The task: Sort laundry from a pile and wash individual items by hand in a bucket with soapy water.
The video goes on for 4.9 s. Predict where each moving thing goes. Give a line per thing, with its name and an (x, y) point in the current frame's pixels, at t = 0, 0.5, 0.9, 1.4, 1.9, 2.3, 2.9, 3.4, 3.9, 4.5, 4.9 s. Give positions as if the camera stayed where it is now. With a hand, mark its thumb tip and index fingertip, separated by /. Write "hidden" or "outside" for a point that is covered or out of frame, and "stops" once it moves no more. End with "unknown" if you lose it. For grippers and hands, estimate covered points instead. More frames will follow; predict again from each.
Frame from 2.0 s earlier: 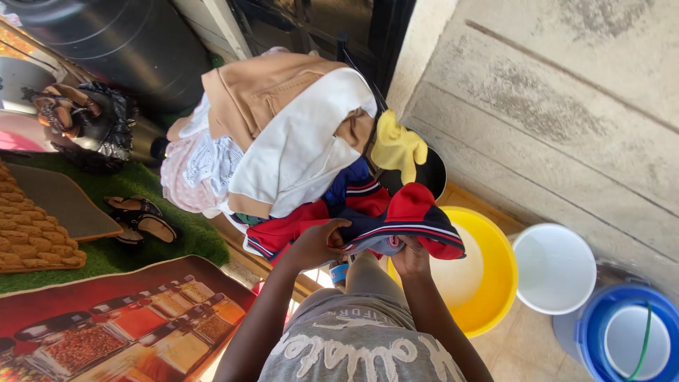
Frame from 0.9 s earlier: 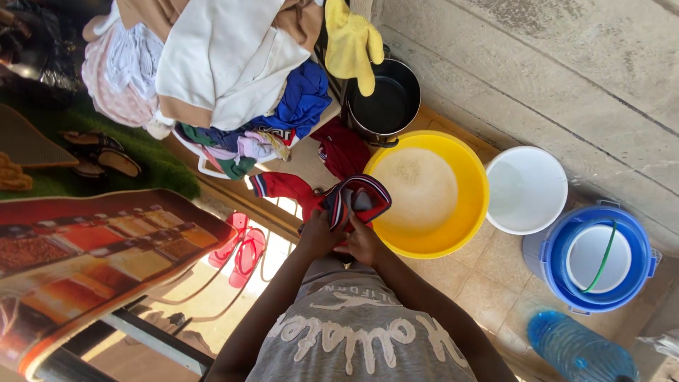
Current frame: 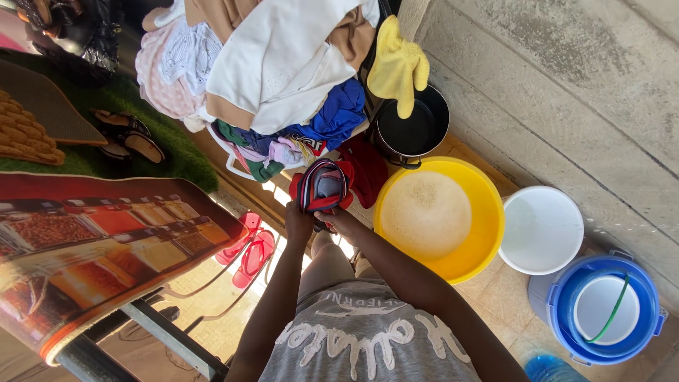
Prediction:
red and navy striped jacket: (323, 186) (79, 144) (79, 144) (79, 144) (79, 144) (79, 144) (79, 144) (79, 144) (79, 144) (79, 144) hidden
tan and white sweatshirt: (286, 55) (269, 45) (284, 54) (295, 75) (277, 86) (287, 92) (317, 179) (325, 188) stops
left hand: (310, 206)/(306, 197) (260, 103)/(223, 63) (297, 177)/(305, 176) (271, 78)/(262, 57) (314, 192)/(319, 170) (247, 77)/(250, 36) (284, 163)/(288, 157) (236, 91)/(201, 49) (221, 73)/(200, 33) (235, 102)/(204, 65) (297, 161)/(291, 136)
right hand: (316, 214)/(316, 209) (304, 179)/(300, 178) (323, 137)/(319, 134) (296, 198)/(286, 185) (310, 126)/(334, 101) (324, 144)/(313, 131) (328, 145)/(329, 131) (305, 141)/(307, 135) (323, 145)/(324, 141) (314, 156)/(317, 151) (311, 176)/(313, 171)

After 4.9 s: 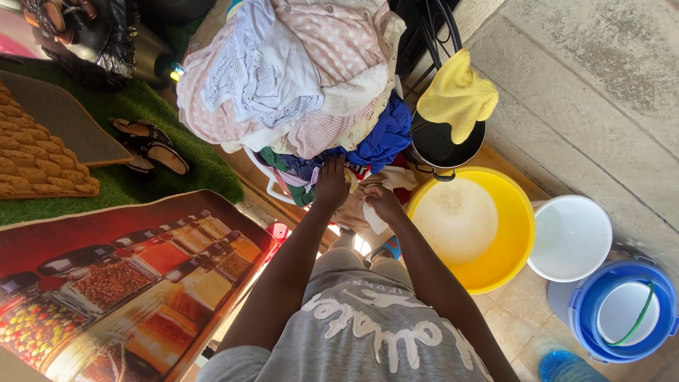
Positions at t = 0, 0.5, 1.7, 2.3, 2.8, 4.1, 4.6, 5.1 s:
royal blue garment: (386, 136) (401, 133) (493, 213) (477, 223) stops
blue lace bra: (302, 164) (302, 164) (302, 164) (302, 164) (309, 159) (326, 158) (349, 179) (387, 185)
left hand: (351, 183)/(344, 157) (384, 171)/(387, 165) (459, 211)/(458, 197) (357, 174)/(352, 152) (351, 171)/(349, 160) (316, 156)/(315, 157) (352, 211)/(353, 213) (376, 202)/(372, 198)
right hand: (364, 198)/(364, 190) (405, 191)/(401, 188) (506, 234)/(506, 228) (463, 198)/(458, 190) (419, 191)/(413, 185) (400, 185)/(393, 181) (368, 178)/(363, 170) (461, 169)/(461, 168)

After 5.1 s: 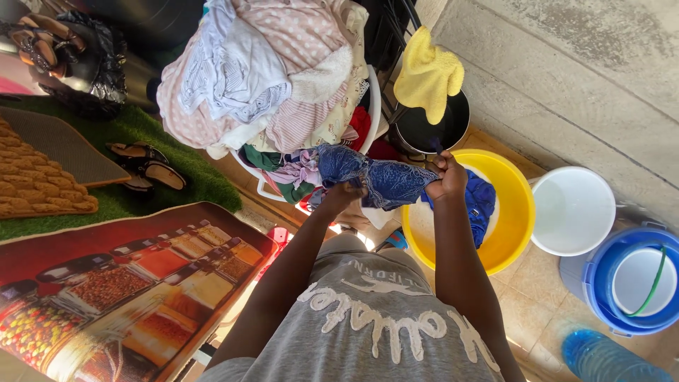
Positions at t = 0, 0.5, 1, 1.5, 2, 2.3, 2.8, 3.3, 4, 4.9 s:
blue lace bra: (373, 176) (366, 174) (419, 181) (439, 191) (433, 194) stops
dark green garment: (281, 180) (281, 180) (281, 180) (256, 174) (273, 175) (273, 175) (298, 187) (316, 210) (348, 224) (361, 240)
purple bra: hidden hidden hidden hidden hidden (236, 177) (236, 177) (236, 177) (236, 177) (327, 218)
left hand: (366, 195)/(363, 192) (347, 166)/(353, 164) (400, 196)/(396, 194) (293, 159)/(271, 157) (277, 176)/(281, 167) (299, 172)/(302, 167) (289, 182)/(294, 182) (299, 205)/(303, 197) (311, 201)/(332, 197) (365, 225)/(366, 212)
right hand: (445, 153)/(444, 152) (428, 169)/(424, 162) (418, 179)/(423, 177) (442, 194)/(457, 183) (369, 190)/(373, 174) (340, 179)/(341, 181) (317, 205)/(305, 193) (327, 206)/(329, 196) (350, 211)/(338, 200) (403, 234)/(396, 221)

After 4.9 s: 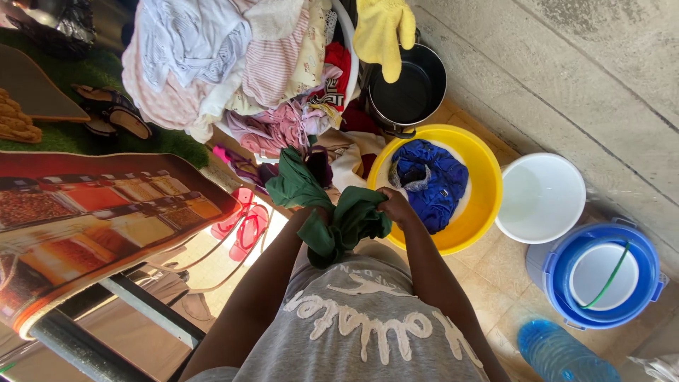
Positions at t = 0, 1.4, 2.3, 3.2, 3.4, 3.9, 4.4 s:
red and navy striped jacket: (300, 168) (300, 168) (300, 168) (300, 168) (300, 168) (335, 177) (369, 94)
tan and white sweatshirt: (348, 157) (348, 157) (349, 141) (349, 162) (349, 170) (351, 185) (388, 101)
dark green garment: (334, 212) (437, 166) (425, 163) stops
dark red garment: (361, 119) (361, 119) (361, 119) (366, 124) (370, 130) (364, 127) (445, 83)
left hand: (340, 198)/(343, 186) (406, 180)/(400, 183) (346, 158)/(354, 148) (348, 158)/(351, 148) (334, 167)/(333, 159) (317, 176)/(316, 173) (334, 64)/(331, 43)
right hand: (377, 211)/(372, 198) (451, 185)/(458, 179) (357, 162)/(358, 159) (331, 187)/(331, 186) (331, 193)/(332, 190) (352, 214)/(349, 213) (376, 210)/(367, 201)

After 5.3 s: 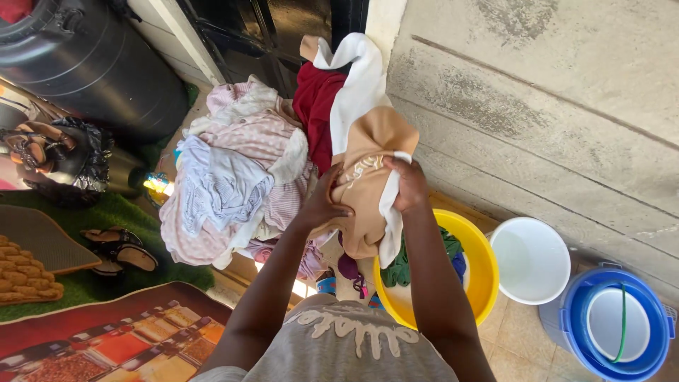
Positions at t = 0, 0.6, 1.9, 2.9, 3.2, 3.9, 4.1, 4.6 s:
tan and white sweatshirt: (366, 159) (346, 113) (352, 141) stops
dark red garment: (317, 106) (329, 179) stops
bundle of pink clothes: (302, 258) (302, 258) (318, 221) (345, 233) (374, 219) (489, 248) (480, 250) (425, 246)
small pale pink cloth: hidden hidden hidden (358, 272) (384, 265) (399, 252) (377, 230) (384, 255)
left hand: (353, 210)/(345, 166) (314, 155)/(294, 139) (291, 218)/(289, 204) (356, 222)/(357, 210) (362, 203)/(373, 197) (386, 192)/(405, 193) (372, 188)/(387, 191) (375, 204)/(389, 211)
right hand: (389, 160)/(384, 155) (350, 155)/(359, 113) (343, 223)/(334, 211) (389, 215)/(385, 197) (406, 227)/(399, 209) (554, 264)/(555, 234) (515, 248)/(513, 236) (412, 243)/(395, 233)

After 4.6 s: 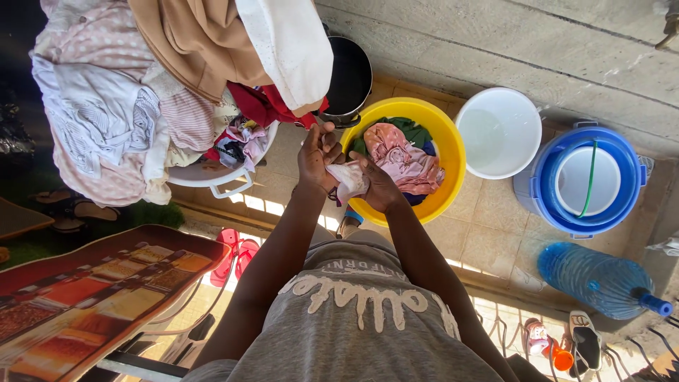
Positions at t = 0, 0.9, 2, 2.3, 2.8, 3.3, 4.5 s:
small pale pink cloth: (348, 179) (395, 179) (462, 123) (462, 123) (462, 123) hidden hidden
small lilac cloth: (255, 144) (255, 144) (255, 144) (231, 163) (240, 165) (246, 161) (226, 189)
lemon print cloth: hidden hidden hidden (230, 133) (230, 133) (230, 133) (269, 147)
left hand: (312, 125)/(328, 130) (385, 150)/(387, 151) (285, 178)/(288, 178) (268, 164)/(252, 163) (251, 171)/(256, 169) (264, 166)/(265, 176) (263, 165)/(261, 148)
right hand: (366, 160)/(350, 154) (412, 170)/(409, 161) (327, 168)/(321, 165) (293, 170)/(287, 168) (301, 163)/(297, 161) (279, 169)/(278, 161) (324, 143)/(313, 139)

